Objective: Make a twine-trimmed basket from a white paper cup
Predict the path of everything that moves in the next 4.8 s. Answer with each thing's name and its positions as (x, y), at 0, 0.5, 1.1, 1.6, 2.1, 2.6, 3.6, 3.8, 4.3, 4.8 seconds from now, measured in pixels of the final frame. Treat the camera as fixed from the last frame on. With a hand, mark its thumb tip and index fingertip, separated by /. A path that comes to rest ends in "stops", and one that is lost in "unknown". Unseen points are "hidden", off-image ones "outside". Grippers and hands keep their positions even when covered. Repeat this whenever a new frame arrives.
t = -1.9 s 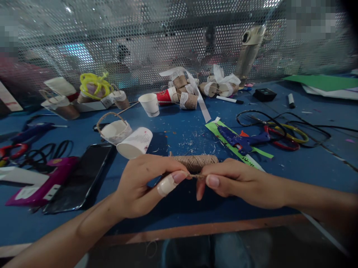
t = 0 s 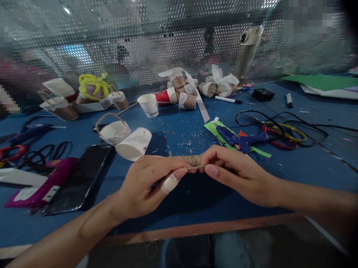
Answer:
short piece of jute twine: (194, 168) (199, 171) (198, 174) (197, 177) (195, 181) (196, 184) (197, 185) (197, 184) (194, 174) (194, 179)
left hand: (183, 173)/(198, 175) (189, 177)/(199, 177) (193, 183)/(204, 182) (195, 183)/(205, 184) (190, 187)/(192, 187) (185, 191)/(190, 191) (199, 193)/(194, 189) (198, 192)/(193, 190) (194, 182)/(190, 183) (196, 184)/(191, 182)
right hand: (205, 171)/(204, 175) (207, 177)/(205, 175) (208, 178)/(204, 176) (204, 178)/(203, 180) (203, 184)/(207, 186) (201, 188)/(208, 190) (201, 191)/(204, 192) (200, 193)/(206, 195) (201, 179)/(206, 183) (203, 185)/(209, 192)

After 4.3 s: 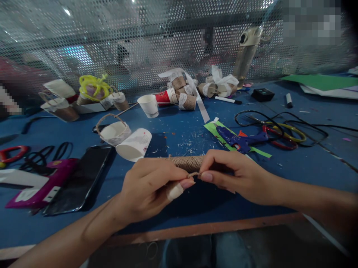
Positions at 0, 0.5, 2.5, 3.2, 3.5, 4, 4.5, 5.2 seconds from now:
short piece of jute twine: (194, 174) (195, 179) (196, 185) (194, 181) (194, 178) (193, 183) (184, 207) (182, 185)
scissors with red and yellow handles: (277, 132) (277, 132) (280, 132) (262, 134) (249, 135) (212, 139) (211, 154) (216, 142)
left hand: (194, 183)/(190, 183) (196, 185)/(191, 183) (184, 178)/(197, 183) (184, 173)/(195, 177) (183, 170)/(193, 174) (186, 166)/(188, 176) (192, 177)/(186, 190) (180, 169)/(175, 169)
right hand: (201, 179)/(207, 183) (203, 185)/(209, 192) (285, 130)/(283, 123) unknown

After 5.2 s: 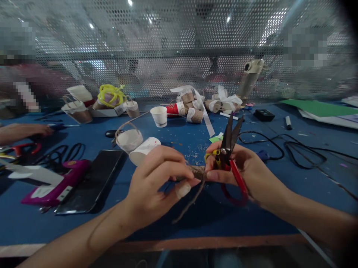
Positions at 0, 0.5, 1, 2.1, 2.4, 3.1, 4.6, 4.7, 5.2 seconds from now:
short piece of jute twine: (197, 194) (204, 181) (205, 183) (205, 191) (204, 189) (203, 189) (202, 185) (202, 185) (203, 181)
scissors with red and yellow handles: (226, 158) (231, 166) (230, 170) (229, 179) (229, 178) (228, 176) (226, 175) stops
left hand: (195, 179)/(192, 179) (203, 184)/(207, 189) (205, 186)/(199, 195) (205, 198)/(202, 207) (202, 197)/(203, 205) (202, 194)/(197, 202) (197, 188)/(198, 195) (199, 190)/(198, 196) (194, 185)/(199, 188)
right hand: (208, 185)/(210, 155) (208, 186)/(215, 158) (210, 192)/(211, 164) (208, 196)/(211, 169) (209, 195)/(210, 168) (207, 193)/(210, 169) (207, 190)/(210, 166) (208, 189)/(211, 165) (207, 185)/(210, 164)

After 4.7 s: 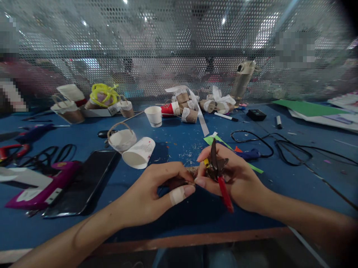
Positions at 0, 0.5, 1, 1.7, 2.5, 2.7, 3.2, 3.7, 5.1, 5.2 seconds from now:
short piece of jute twine: (194, 183) (194, 180) (186, 175) (186, 173) (189, 180) (190, 181) (190, 176) (190, 177) (196, 184) (195, 183)
scissors with red and yellow handles: (216, 173) (217, 170) (235, 174) (222, 185) (219, 190) (219, 191) (219, 187) (220, 187) (217, 192) (217, 191)
left hand: (191, 188)/(190, 194) (186, 184)/(191, 186) (181, 180)/(182, 182) (181, 179)/(182, 182) (185, 186)/(187, 190) (185, 189)/(188, 193) (187, 182)/(187, 186) (186, 184)/(191, 178) (195, 189)/(194, 194) (195, 187)/(193, 193)
right hand: (199, 188)/(201, 164) (198, 183)/(201, 162) (242, 211)/(222, 191) (221, 227)/(187, 179) (216, 235)/(205, 201) (217, 234)/(207, 207) (211, 222)/(211, 204) (216, 229)/(211, 205) (214, 227)/(209, 215) (211, 220)/(208, 214)

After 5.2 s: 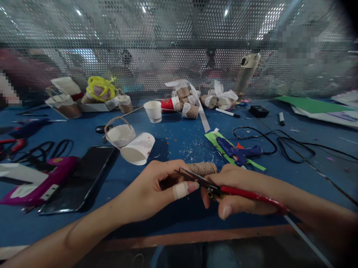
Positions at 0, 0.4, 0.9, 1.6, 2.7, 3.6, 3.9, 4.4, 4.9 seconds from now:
short piece of jute twine: (197, 181) (198, 177) (192, 171) hidden (195, 171) (202, 194) (201, 194) (203, 196) (201, 190)
scissors with red and yellow handles: (220, 190) (225, 182) (210, 143) (199, 150) stops
left hand: (197, 185)/(194, 191) (197, 179)/(197, 181) (196, 174)/(186, 180) (199, 180)/(184, 189) (191, 175)/(186, 184) (198, 196)/(188, 202) (199, 194)/(190, 205) (201, 196)/(190, 206) (196, 189)/(192, 197)
right hand: (215, 221)/(210, 213) (219, 210)/(213, 203) (207, 150)/(199, 134) (200, 180)/(193, 179) (202, 186)/(205, 194) (204, 197)/(201, 197) (208, 199)/(202, 197) (204, 198)/(210, 204) (203, 194)/(209, 200)

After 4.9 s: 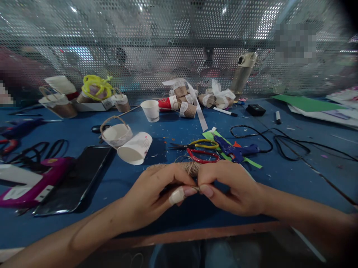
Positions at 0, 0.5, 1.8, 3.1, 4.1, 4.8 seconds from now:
short piece of jute twine: (197, 188) (195, 194) (193, 174) (193, 176) (196, 179) (197, 176)
left hand: (193, 188)/(188, 196) (189, 196)/(194, 197) (186, 175)/(189, 175) (182, 180)/(192, 181) (187, 183)/(190, 194) (184, 182)/(194, 180)
right hand: (199, 193)/(205, 198) (197, 196)/(205, 201) (195, 182)/(196, 184) (195, 181)/(198, 184) (199, 183)/(202, 184) (198, 182)/(202, 184)

